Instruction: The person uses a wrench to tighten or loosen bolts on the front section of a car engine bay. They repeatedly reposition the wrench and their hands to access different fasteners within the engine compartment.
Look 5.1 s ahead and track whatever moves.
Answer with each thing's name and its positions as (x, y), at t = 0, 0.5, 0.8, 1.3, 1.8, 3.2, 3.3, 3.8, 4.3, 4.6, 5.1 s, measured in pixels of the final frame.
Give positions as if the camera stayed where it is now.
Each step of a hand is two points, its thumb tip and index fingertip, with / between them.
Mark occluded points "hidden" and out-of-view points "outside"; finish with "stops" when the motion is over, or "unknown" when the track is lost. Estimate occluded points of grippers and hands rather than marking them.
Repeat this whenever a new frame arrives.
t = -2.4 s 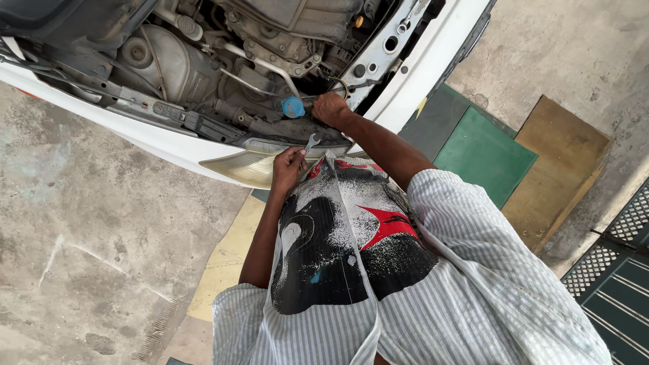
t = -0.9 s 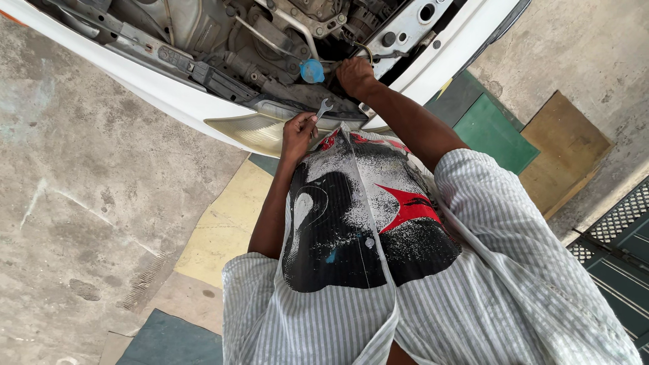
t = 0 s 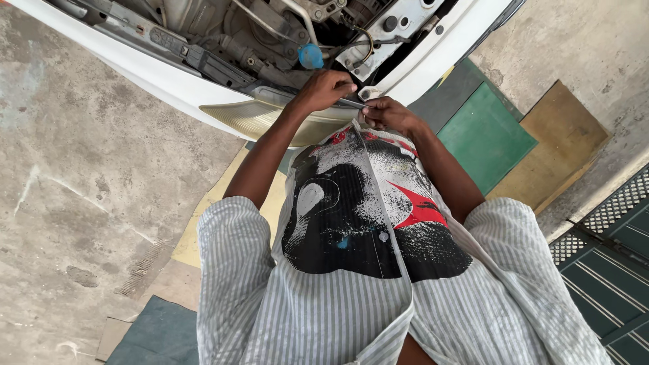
silver combination wrench: (351, 102) (399, 104) (397, 108) (397, 111) (393, 107) (372, 81) (375, 78) (378, 64) (377, 55) (377, 54) (367, 46)
left hand: (352, 89)/(349, 88) (354, 62)/(349, 61) (347, 67)/(339, 68) (347, 71)/(337, 70) (353, 68)/(346, 68) (361, 72)/(351, 78) (361, 72)/(349, 78) (361, 71)/(344, 70) (359, 68)/(345, 65) (358, 66)/(345, 64) (355, 59)/(344, 58)
right hand: (362, 109)/(367, 122) (406, 118)/(401, 131) (404, 118)/(399, 132) (403, 122)/(398, 136) (401, 117)/(396, 132) (383, 86)/(388, 98) (386, 81)/(396, 88) (395, 63)/(399, 59) (398, 55)/(402, 41) (399, 45)/(396, 23) (388, 32)/(387, 26)

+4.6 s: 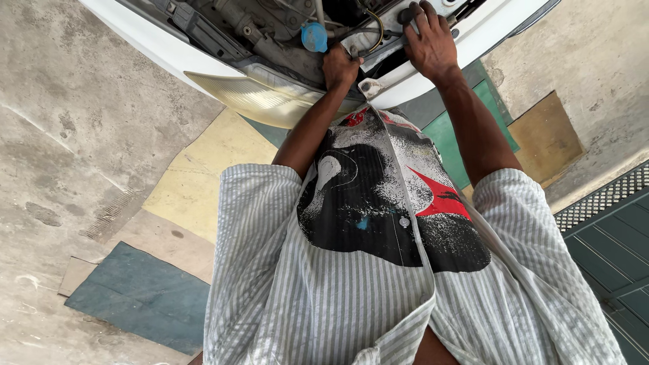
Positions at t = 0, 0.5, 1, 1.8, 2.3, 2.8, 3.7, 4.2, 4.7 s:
silver combination wrench: (383, 50) (375, 40) (365, 71) (368, 51) (363, 77) (378, 62) (318, 84) (323, 84) (328, 88)
left hand: (362, 59)/(348, 54) (359, 51)/(347, 48) (355, 55)/(348, 56) (353, 58)/(344, 60) (357, 58)/(347, 56) (356, 55)/(343, 60) (293, 55)/(313, 75) (298, 55)/(317, 76) (307, 57)/(324, 78)
right hand: (407, 44)/(408, 21) (400, 30)/(399, 23) (375, 83)/(378, 96) (379, 41)/(394, 34) (371, 93)/(373, 102) (392, 65)/(399, 61) (371, 75)/(370, 69) (370, 65)/(371, 60) (365, 73)/(370, 57)

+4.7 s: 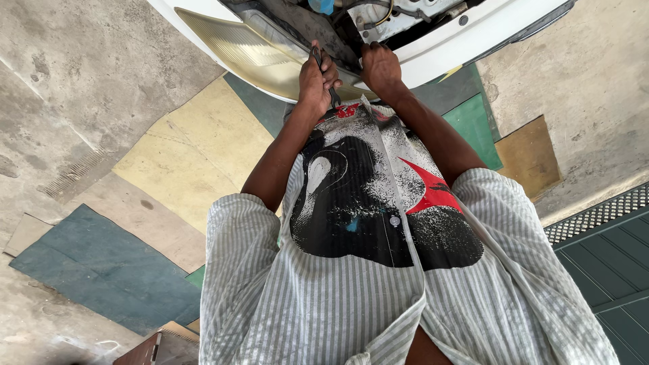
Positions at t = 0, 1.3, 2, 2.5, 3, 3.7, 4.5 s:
silver combination wrench: (326, 77) (374, 52) (398, 77) (387, 83) (351, 52) (350, 47) outside
left hand: (310, 41)/(323, 67) (376, 87)/(373, 80) (332, 53)/(315, 29) (335, 41)/(322, 33) (345, 39)/(330, 31) (344, 38)/(334, 17) (359, 30)/(330, 23)
right hand: (362, 73)/(369, 59) (369, 29)/(368, 19) (382, 51)/(377, 54) (383, 51)/(385, 52) (374, 50)/(369, 47) (364, 44)/(369, 46) outside

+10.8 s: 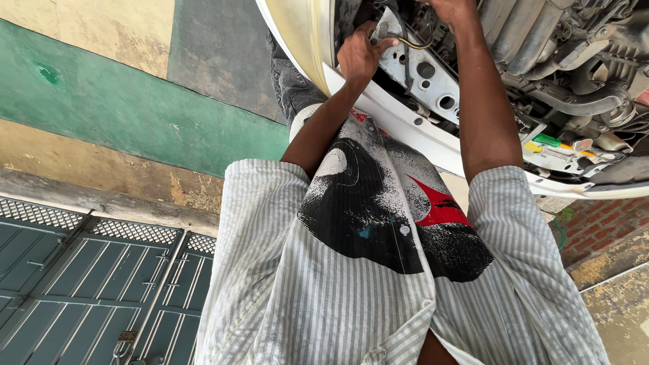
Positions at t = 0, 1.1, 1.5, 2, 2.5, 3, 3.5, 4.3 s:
silver combination wrench: hidden (401, 11) (403, 8) (400, 16) (401, 16) (407, 42) (404, 39) (400, 13)
right hand: (418, 2)/outside outside outside outside (410, 0)/outside (414, 40)/(433, 44) (412, 43)/(415, 37) (407, 7)/outside

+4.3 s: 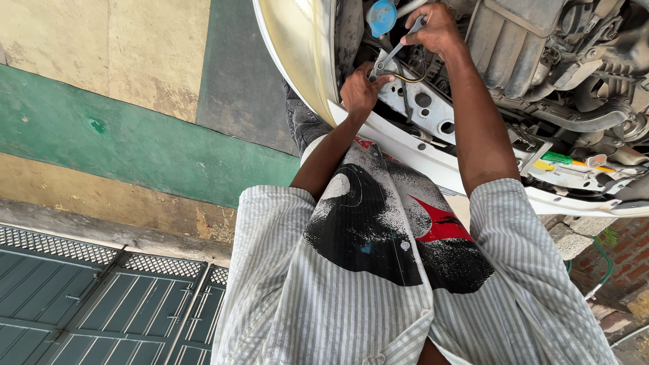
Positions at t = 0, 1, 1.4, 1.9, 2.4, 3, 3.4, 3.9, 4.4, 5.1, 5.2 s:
silver combination wrench: (396, 49) (402, 76) (396, 77) (405, 50) (398, 47) (398, 49) (403, 52) (390, 89) (416, 54) (402, 48) (402, 50)
right hand: (402, 43)/(410, 27) (407, 79)/(420, 82) (398, 83)/(400, 79) (413, 35)/(417, 38) (403, 35)/(412, 22) (405, 29)/(423, 14) (412, 40)/(432, 31) (388, 100)/(396, 103) (428, 53)/(428, 47) (409, 37)/(422, 21) (410, 38)/(423, 22)

